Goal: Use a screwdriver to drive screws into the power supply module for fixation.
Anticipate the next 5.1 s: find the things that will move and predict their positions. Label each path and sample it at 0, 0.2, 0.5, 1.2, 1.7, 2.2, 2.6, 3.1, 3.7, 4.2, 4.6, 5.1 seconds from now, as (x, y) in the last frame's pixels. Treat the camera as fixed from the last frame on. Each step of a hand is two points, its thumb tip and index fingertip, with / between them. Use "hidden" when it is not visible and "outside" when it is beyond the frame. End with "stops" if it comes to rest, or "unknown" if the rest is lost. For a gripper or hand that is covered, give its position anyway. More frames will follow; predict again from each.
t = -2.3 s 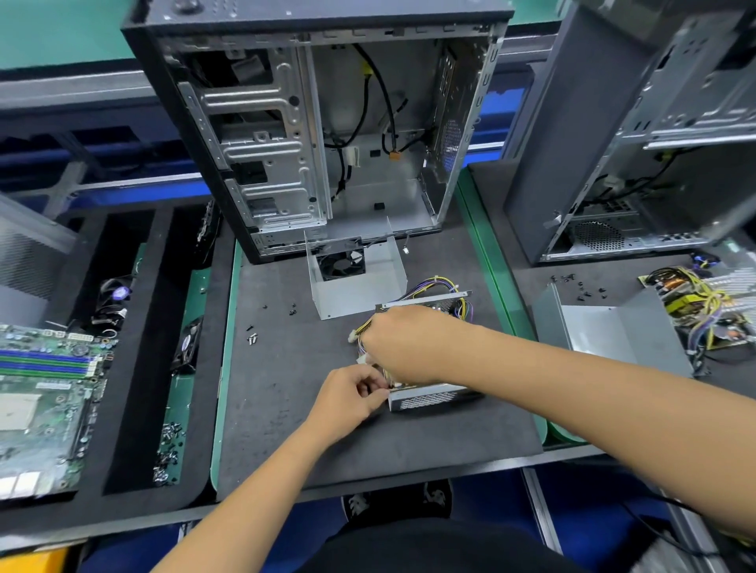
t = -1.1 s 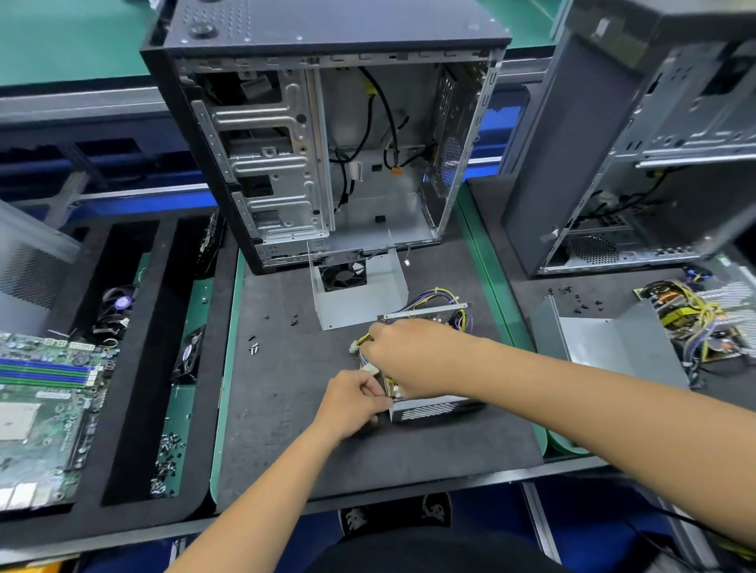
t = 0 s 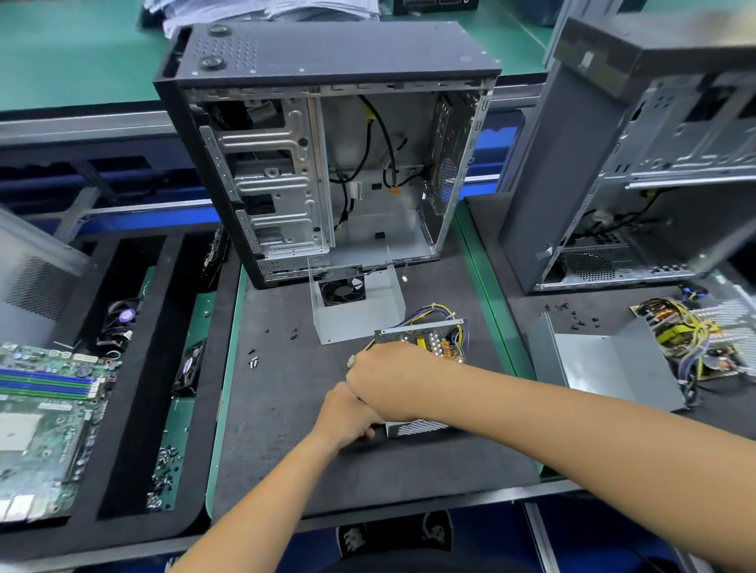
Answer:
yellow and black screwdriver: hidden hidden (351, 340) (314, 320) (330, 297) (357, 298) (370, 300) (366, 303) (375, 298) (378, 306) (380, 311) (380, 315)
small black screw: (293, 337) (293, 337) (293, 337) (292, 336) (308, 338) (344, 344) (358, 343) (352, 344) (362, 338) (367, 344) hidden hidden
left hand: (383, 410)/(379, 413) (382, 416)/(375, 418) (322, 367)/(323, 369) (292, 330)/(288, 337) (311, 342)/(310, 338) (354, 351)/(351, 351) (365, 351)/(359, 349) (354, 350)/(355, 350) (363, 345)/(365, 333) (375, 348)/(372, 336) (366, 352)/(362, 336) (367, 354)/(358, 347)
right hand: (371, 377)/(367, 378) (374, 380)/(367, 374) (347, 348)/(362, 338) (297, 311)/(314, 311) (319, 280)/(341, 287) (347, 272)/(370, 281) (361, 276)/(383, 284) (356, 279)/(377, 288) (365, 278)/(387, 286) (364, 287)/(386, 295) (369, 292)/(387, 299) (363, 310)/(378, 311)

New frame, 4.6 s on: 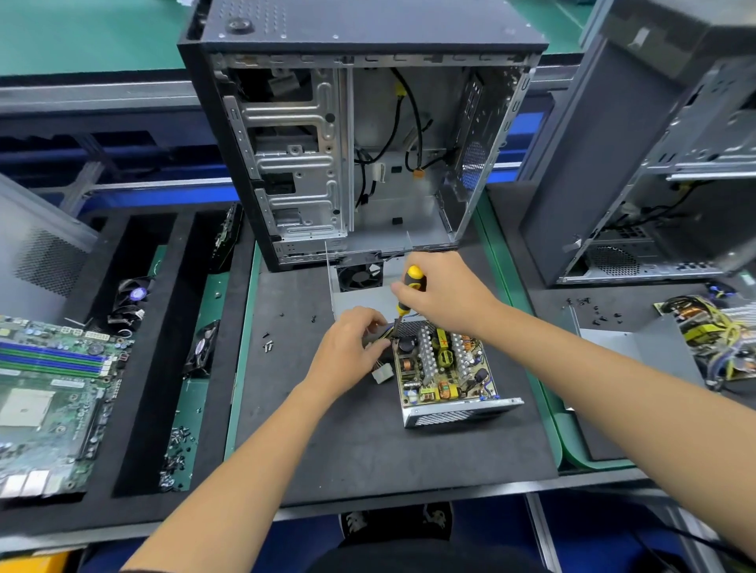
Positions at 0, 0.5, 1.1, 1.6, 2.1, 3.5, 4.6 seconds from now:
yellow and black screwdriver: (406, 300) (405, 303) (403, 305) (399, 302) (395, 311) (392, 321) (391, 322)
left hand: (386, 340)/(382, 324) (385, 342)/(377, 335) (392, 341)/(383, 334) (391, 341)/(384, 337) stops
right hand: (395, 279)/(414, 287) (387, 298)/(402, 300) (385, 300)/(397, 302) (382, 302)/(397, 301) (380, 304)/(392, 301) (400, 310)/(393, 308) (399, 314)/(385, 306)

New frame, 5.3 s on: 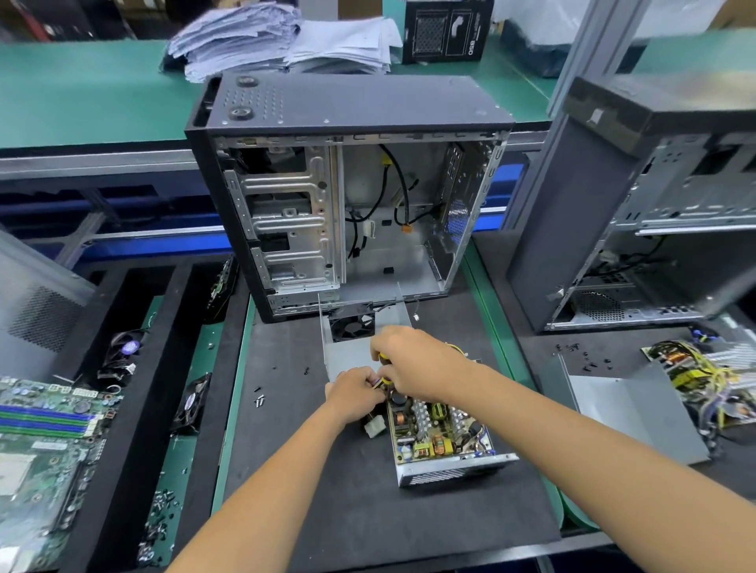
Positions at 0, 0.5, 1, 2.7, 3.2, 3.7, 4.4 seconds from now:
yellow and black screwdriver: (386, 366) (384, 370) hidden hidden (381, 359) (359, 356) (341, 351)

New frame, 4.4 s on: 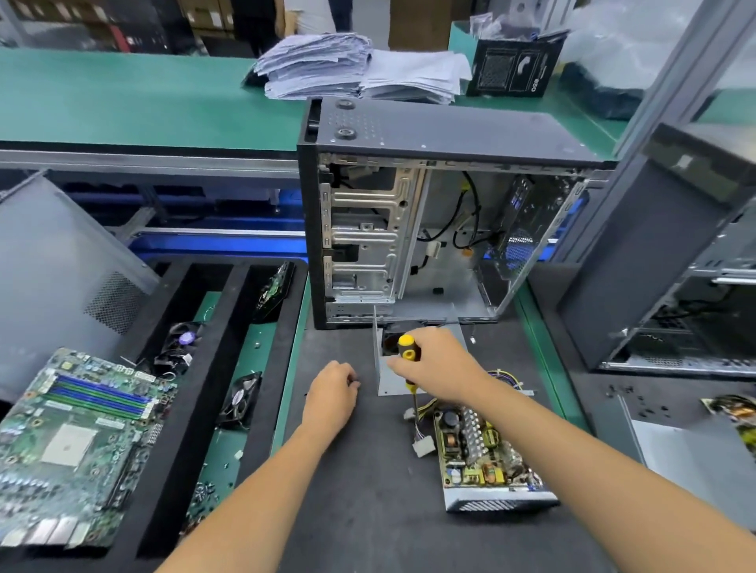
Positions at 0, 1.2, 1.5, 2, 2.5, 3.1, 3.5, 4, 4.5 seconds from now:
yellow and black screwdriver: (410, 369) (429, 350) (439, 351) (449, 351) (458, 350) (463, 350) (468, 347) (500, 341) (494, 341)
small black screw: (354, 380) (408, 406) (415, 408) (424, 396) (429, 394) (438, 394) (443, 389) (470, 384) (466, 380)
left hand: (354, 377)/(353, 379) (402, 396)/(407, 401) (407, 402)/(415, 406) (421, 397)/(430, 404) (423, 395)/(432, 400) (441, 401)/(441, 397) (442, 397)/(446, 390) (473, 392)/(477, 387) (468, 385)/(471, 381)
right hand: (391, 356)/(419, 362) (415, 323)/(441, 339) (426, 317)/(452, 335) (439, 322)/(462, 339) (447, 323)/(469, 339) (454, 321)/(473, 338) (460, 319)/(484, 335) (490, 313)/(513, 331) (484, 314)/(506, 327)

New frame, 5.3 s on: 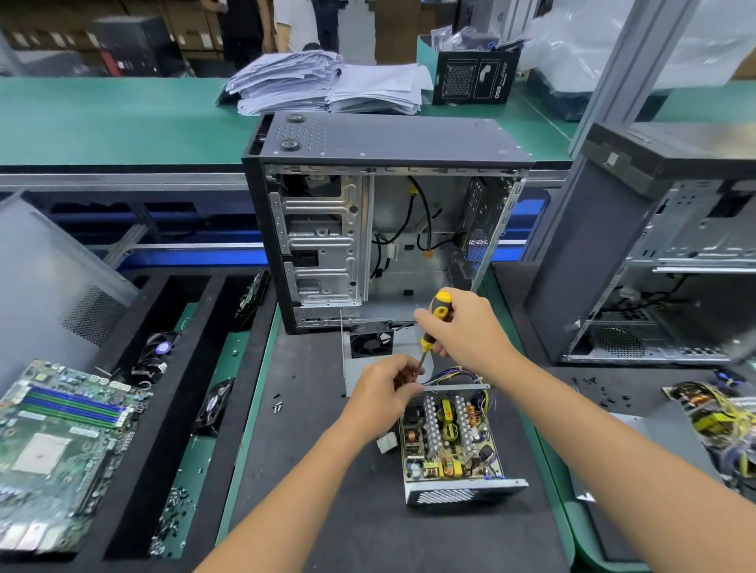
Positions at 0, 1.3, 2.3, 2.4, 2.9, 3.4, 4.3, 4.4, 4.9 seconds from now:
yellow and black screwdriver: (431, 331) (508, 342) (525, 356) (526, 357) (521, 369) (507, 369) (503, 384) (502, 393) (505, 403)
left hand: (422, 383)/(423, 373) (458, 367)/(489, 366) (505, 396)/(495, 396) (506, 401)/(493, 395) (495, 403)/(493, 390) (485, 383)/(490, 370) (480, 382)/(481, 380) stops
right hand: (421, 307)/(442, 320) (502, 318)/(523, 328) (516, 336)/(538, 342) (516, 337)/(538, 345) (517, 352)/(524, 358) (502, 353)/(511, 357) (497, 365)/(502, 360) (489, 371)/(503, 360) (489, 369)/(499, 367)

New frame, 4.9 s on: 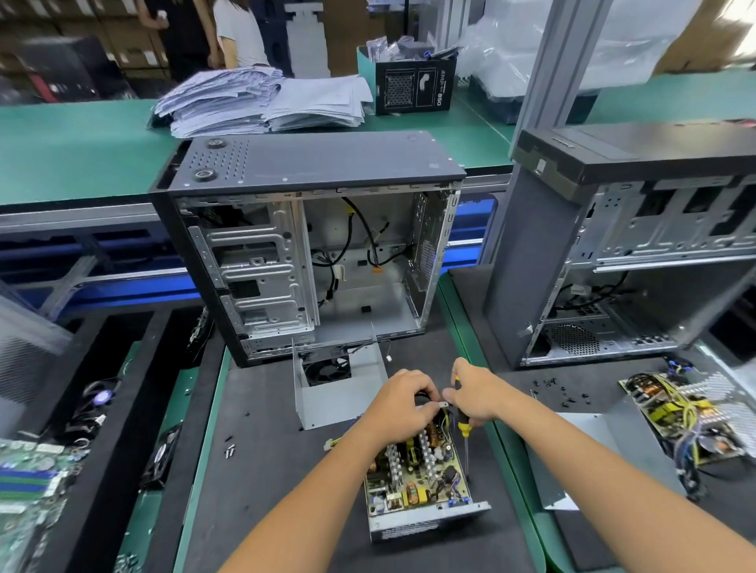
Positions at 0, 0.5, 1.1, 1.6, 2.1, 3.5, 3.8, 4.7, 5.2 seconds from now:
yellow and black screwdriver: (463, 421) (465, 401) (484, 369) (483, 361) (475, 348) (480, 346) (479, 346) (475, 347) (484, 363)
left hand: (438, 401)/(436, 398) (453, 419)/(442, 397) (478, 425)/(459, 402) (473, 415)/(461, 412) (452, 395)/(451, 396) (444, 385)/(445, 393) (442, 385)/(445, 390) (452, 390)/(452, 388) (455, 411)/(451, 406)
right hand: (445, 387)/(456, 383) (457, 371)/(461, 372) (478, 336)/(484, 338) (479, 326)/(484, 328) (476, 317)/(480, 318) (485, 317)/(488, 319) (490, 316)/(491, 318) (476, 316)/(480, 320) (482, 337)/(488, 342)

